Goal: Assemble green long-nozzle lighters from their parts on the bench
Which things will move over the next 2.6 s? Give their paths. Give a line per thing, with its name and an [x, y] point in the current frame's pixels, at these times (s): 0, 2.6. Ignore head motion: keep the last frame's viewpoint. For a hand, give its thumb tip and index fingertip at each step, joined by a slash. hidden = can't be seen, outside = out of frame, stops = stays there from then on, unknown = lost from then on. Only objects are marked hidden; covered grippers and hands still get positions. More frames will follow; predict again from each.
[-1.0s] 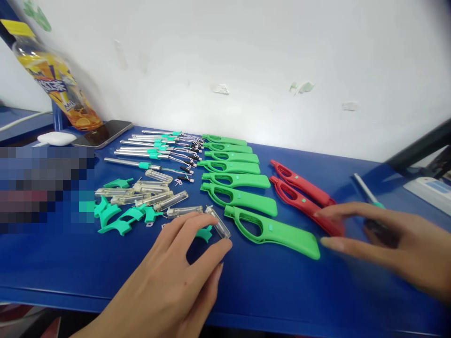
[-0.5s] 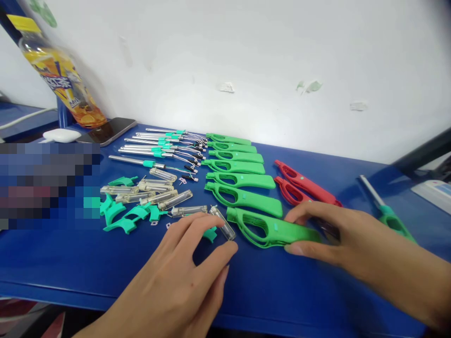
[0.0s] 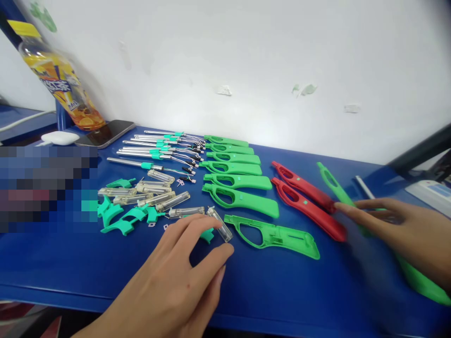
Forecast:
green lighter casing top half: [344, 199] [334, 199]
metal nozzle with teal collar and wires: [148, 166] [142, 175]
left hand: [210, 258]/[233, 251] [136, 181]/[148, 168]
right hand: [338, 201]/[352, 215] [293, 249]/[293, 236]

